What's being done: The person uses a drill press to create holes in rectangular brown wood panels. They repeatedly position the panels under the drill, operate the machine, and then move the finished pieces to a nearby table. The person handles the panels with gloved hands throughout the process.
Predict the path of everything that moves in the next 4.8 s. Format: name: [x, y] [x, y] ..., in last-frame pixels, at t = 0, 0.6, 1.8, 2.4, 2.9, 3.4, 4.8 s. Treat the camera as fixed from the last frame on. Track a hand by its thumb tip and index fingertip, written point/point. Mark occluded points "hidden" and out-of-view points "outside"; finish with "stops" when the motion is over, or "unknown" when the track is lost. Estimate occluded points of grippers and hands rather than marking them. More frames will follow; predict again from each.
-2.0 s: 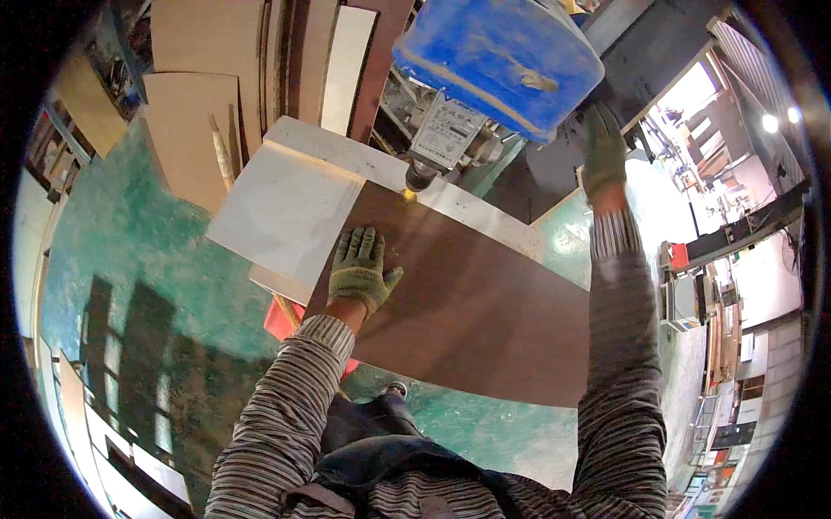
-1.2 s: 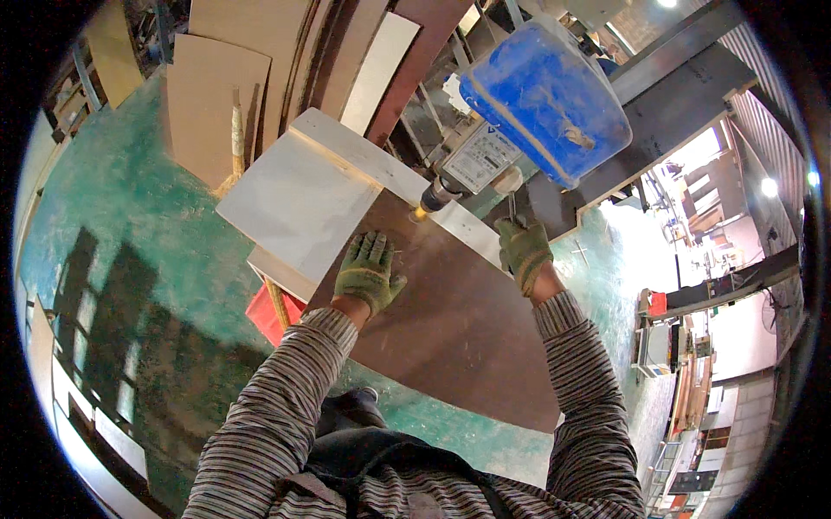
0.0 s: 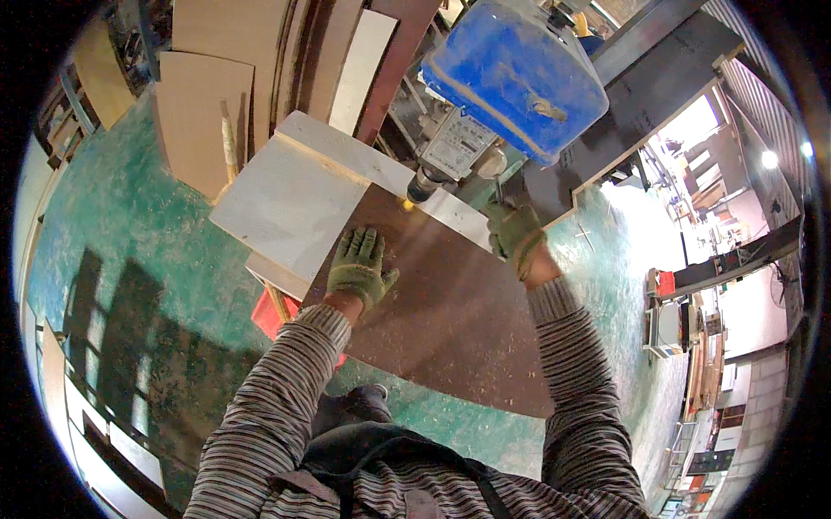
brown wood panel: [435, 301] [435, 297] [460, 317] [400, 289] [309, 227] stops
drill press feed lever: [499, 191] [490, 197] [540, 144] stops
left hand: [394, 270]/[377, 235] [393, 271]/[379, 233] [384, 269]/[370, 232] [378, 274]/[372, 245] [332, 252]/[313, 214] [321, 245]/[302, 208] unknown
right hand: [492, 207]/[491, 212] [480, 209]/[479, 212] [567, 401]/[560, 400] [519, 390]/[509, 396] [371, 335]/[361, 330] [363, 335]/[353, 334] [363, 336]/[351, 335]

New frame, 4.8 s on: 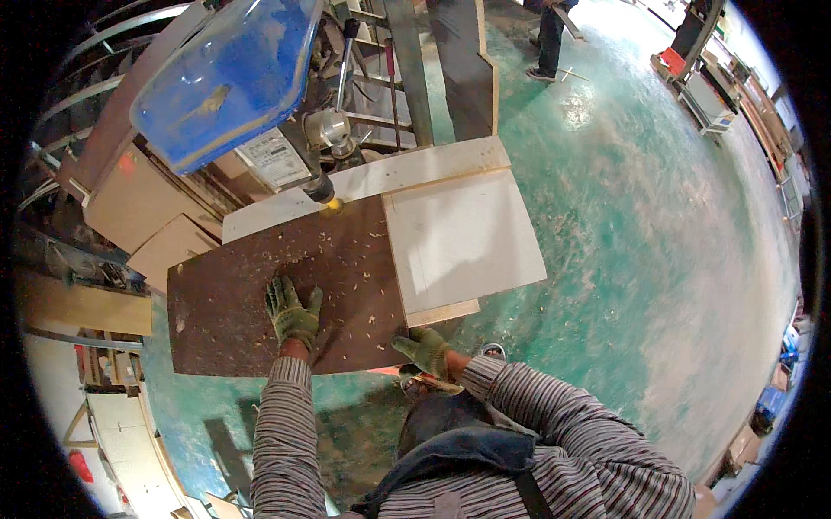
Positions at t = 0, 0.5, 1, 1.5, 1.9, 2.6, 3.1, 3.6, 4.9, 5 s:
brown wood panel: [288, 288] [286, 293] [285, 292] [286, 294] [281, 300] [267, 301] stops
drill press feed lever: [345, 67] [345, 67] [345, 67] [345, 67] [345, 67] [357, 76] [377, 135] [383, 136] [346, 102] hidden
right hand: [391, 339]/[388, 342] [400, 342]/[400, 343] [401, 343]/[398, 344] [406, 345]/[403, 345] [415, 335]/[412, 336] [371, 100]/[382, 101] [395, 148]/[392, 155] [396, 143]/[397, 154] [382, 104]/[370, 74] [366, 167]/[354, 134]

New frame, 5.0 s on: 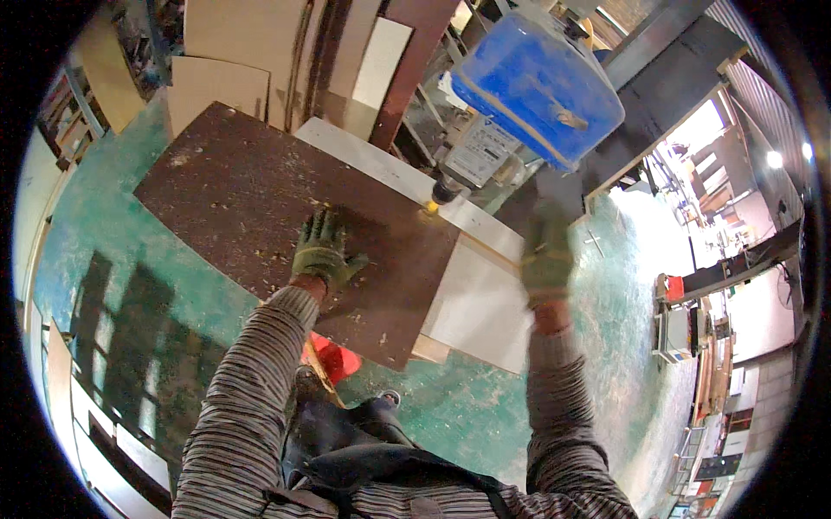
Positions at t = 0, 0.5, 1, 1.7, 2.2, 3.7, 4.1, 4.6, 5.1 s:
brown wood panel: [299, 223] [286, 224] [292, 228] [238, 450] [214, 517] outside hidden outside hidden
left hand: [362, 255]/[338, 214] [289, 242]/[255, 212] [238, 268]/[250, 256] [233, 486]/[235, 482] outside unknown
right hand: [525, 225]/[540, 201] [388, 301]/[407, 269] [389, 310]/[412, 278] [402, 483]/[392, 479] [361, 501]/[343, 497] outside outside outside outside

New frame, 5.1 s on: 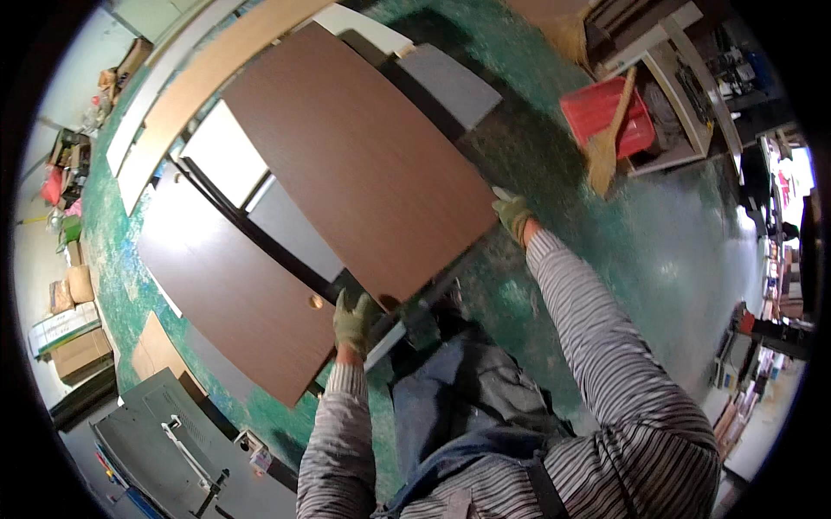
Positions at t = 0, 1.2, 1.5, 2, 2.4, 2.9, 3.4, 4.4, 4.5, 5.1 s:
brown wood panel: [364, 162] [376, 196] [376, 196] [358, 161] [343, 191] [384, 151] [448, 169] [420, 215] [419, 218] [428, 229]
left hand: [365, 296]/[345, 286] [384, 359]/[375, 351] [378, 378]/[371, 368] [388, 294]/[385, 293] [367, 342]/[371, 345] [457, 392]/[440, 344] [425, 294]/[426, 293] [426, 344]/[433, 324] [422, 340]/[431, 322] [413, 316]/[427, 306]
right hand: [491, 203]/[493, 186] [415, 296]/[420, 260] [397, 392]/[393, 374] [486, 212]/[501, 193] [475, 288]/[484, 254] [464, 315]/[462, 288] [513, 264]/[504, 253] [434, 342]/[431, 305] [445, 333]/[444, 298] [524, 261]/[523, 261]

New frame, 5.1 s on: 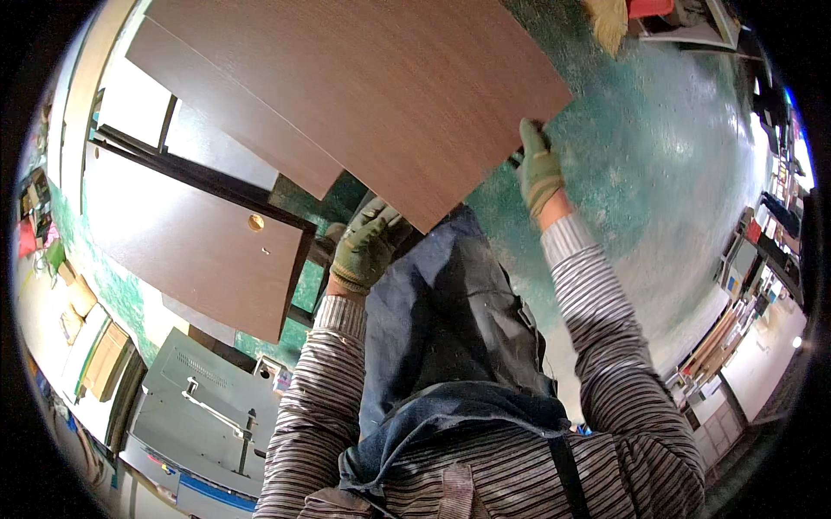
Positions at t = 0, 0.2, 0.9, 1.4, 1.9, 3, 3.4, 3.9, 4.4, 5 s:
brown wood panel: [383, 91] [342, 43] [377, 71] [351, 76] [350, 72] [803, 299] [729, 429] hidden hidden hidden
left hand: [376, 217]/[396, 197] [411, 209]/[413, 203] [406, 163]/[415, 160] [415, 159]/[424, 157] [426, 161]/[433, 157] [570, 438]/[587, 409] [566, 482]/[579, 459] outside unknown
right hand: [530, 122]/[526, 123] [506, 135]/[503, 121] [612, 149]/[609, 152] outside [346, 35]/outside [736, 370]/[735, 337] [682, 432]/[684, 408] [680, 501]/[688, 481] outside outside

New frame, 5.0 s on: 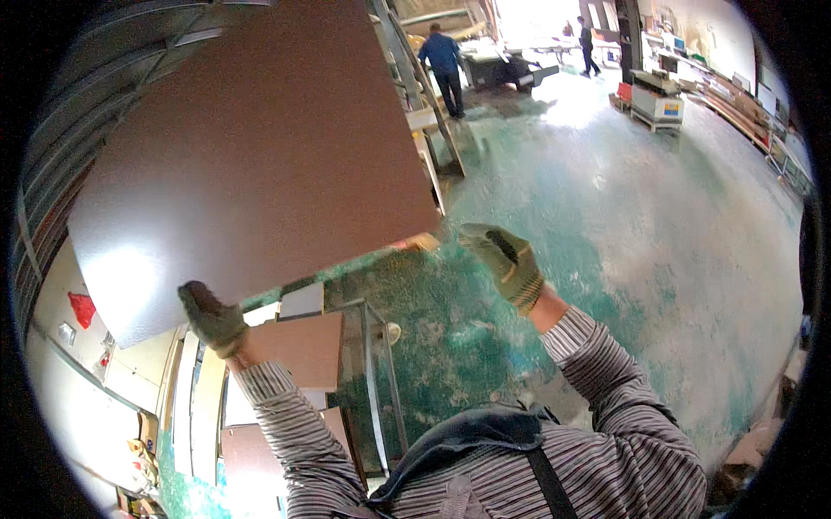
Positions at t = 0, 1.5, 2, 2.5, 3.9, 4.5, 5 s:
brown wood panel: [266, 162] [285, 276] [286, 386] [290, 309] [291, 282] [282, 287] [331, 270]
left hand: [188, 296]/[192, 284] [314, 362]/[317, 353] [247, 338]/[254, 311] [265, 385]/[263, 371] [267, 366]/[267, 351] [292, 367]/[293, 356] [299, 319]/[288, 310]
right hand: [474, 249]/[466, 233] [489, 248]/[464, 249] [518, 307]/[497, 307] [458, 313]/[458, 305] [429, 264]/[424, 260] [486, 233]/[474, 244] [429, 285]/[440, 273]

